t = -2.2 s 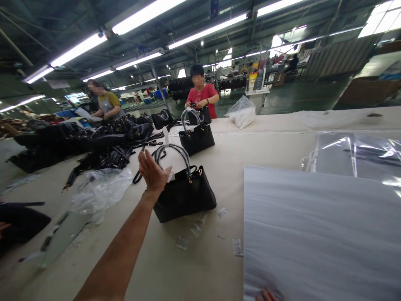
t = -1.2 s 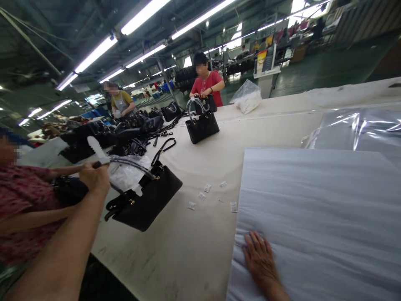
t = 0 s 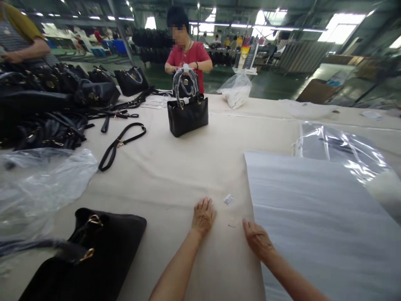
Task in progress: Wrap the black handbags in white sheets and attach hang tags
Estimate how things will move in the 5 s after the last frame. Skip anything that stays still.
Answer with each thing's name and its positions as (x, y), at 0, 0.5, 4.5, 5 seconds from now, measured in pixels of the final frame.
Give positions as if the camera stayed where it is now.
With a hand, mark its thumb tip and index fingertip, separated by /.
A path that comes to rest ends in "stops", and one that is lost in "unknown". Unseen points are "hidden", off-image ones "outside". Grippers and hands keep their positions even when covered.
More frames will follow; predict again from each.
bunch of small white sachets: (216, 203) (200, 212) hidden hidden
small white sachet: (236, 213) (227, 199) hidden hidden
left hand: (212, 210)/(210, 198) (196, 201)/(200, 199) (173, 100)/(169, 95) (178, 116)/(176, 109)
right hand: (249, 225)/(242, 220) (229, 199)/(228, 199) unknown

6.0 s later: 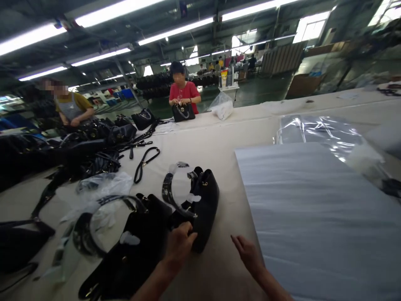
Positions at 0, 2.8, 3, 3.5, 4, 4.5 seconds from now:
black handbag: (199, 207) (312, 195) (341, 195) (348, 194) (330, 188) (339, 188)
left hand: (194, 234)/(191, 239) (371, 120)/(353, 123) outside/(392, 124) outside outside/(387, 127) (390, 235)/outside
right hand: (233, 239)/(235, 250) outside outside outside outside outside

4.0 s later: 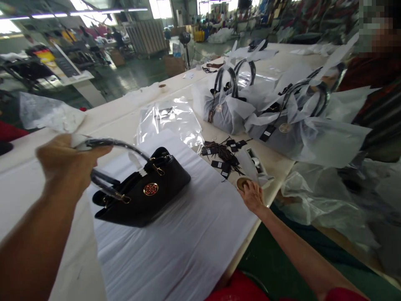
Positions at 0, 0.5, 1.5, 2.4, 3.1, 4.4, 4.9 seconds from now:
white wrapping sheet: (175, 226) (175, 226) (179, 228) (154, 201) (146, 196) (159, 187) (159, 182)
left hand: (117, 145)/(98, 143) (138, 245)/(135, 230) (186, 281)/(190, 270) (134, 199)/(138, 195) (155, 183)/(142, 167) unknown
right hand: (240, 188)/(241, 186) (217, 234)/(216, 235) (194, 247)/(192, 242) (144, 172)/(138, 169) (103, 153)/(113, 150) (149, 168)/(142, 162) (150, 169)/(145, 167)

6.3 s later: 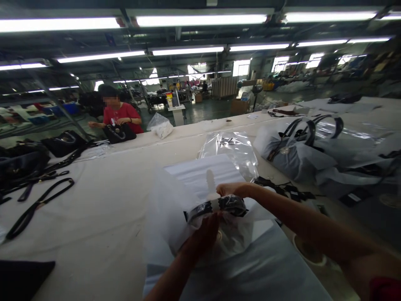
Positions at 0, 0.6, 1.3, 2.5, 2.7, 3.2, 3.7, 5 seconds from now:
black handbag: (216, 230) (215, 228) (213, 228) (208, 225) (204, 223) (203, 223) (203, 222) hidden
left hand: (213, 227)/(219, 215) (208, 225)/(213, 215) (215, 236)/(218, 224) (226, 233)/(214, 232) (220, 234)/(212, 232) unknown
right hand: (221, 212)/(215, 212) (226, 215)/(225, 213) (263, 186)/(259, 184) (339, 239)/(340, 247) (342, 241)/(341, 246) (354, 247)/(352, 251) (360, 278)/(360, 282) unknown

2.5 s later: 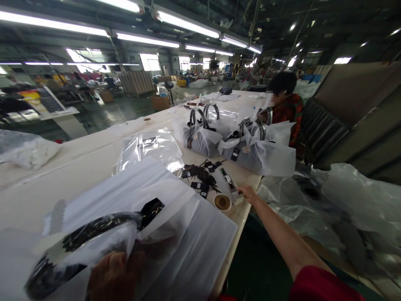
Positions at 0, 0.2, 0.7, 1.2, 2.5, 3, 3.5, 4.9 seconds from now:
black handbag: (116, 259) (114, 259) (115, 258) (117, 258) hidden hidden (148, 241) (124, 264)
white wrapping sheet: (119, 255) (118, 253) (111, 260) (104, 268) hidden hidden (119, 257) (98, 282)
right hand: (233, 186)/(235, 191) (234, 186)/(235, 190) (238, 187)/(238, 190) (244, 203)/(245, 205) unknown

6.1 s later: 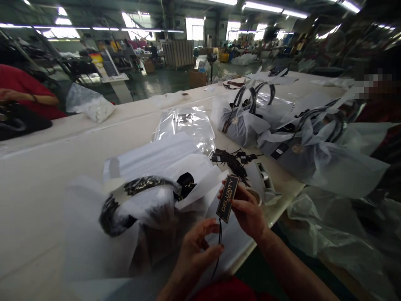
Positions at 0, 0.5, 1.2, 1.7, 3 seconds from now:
black hang tag: (227, 198) (217, 206) (216, 204) (216, 201) (213, 203)
left hand: (220, 247)/(216, 223) (208, 241)/(204, 236) (208, 240)/(210, 238) (213, 243)/(217, 240) (209, 247)/(214, 247)
right hand: (233, 202)/(226, 184) (221, 210)/(216, 191) (220, 206)/(215, 189) (220, 204)/(214, 188) (216, 206)/(211, 190)

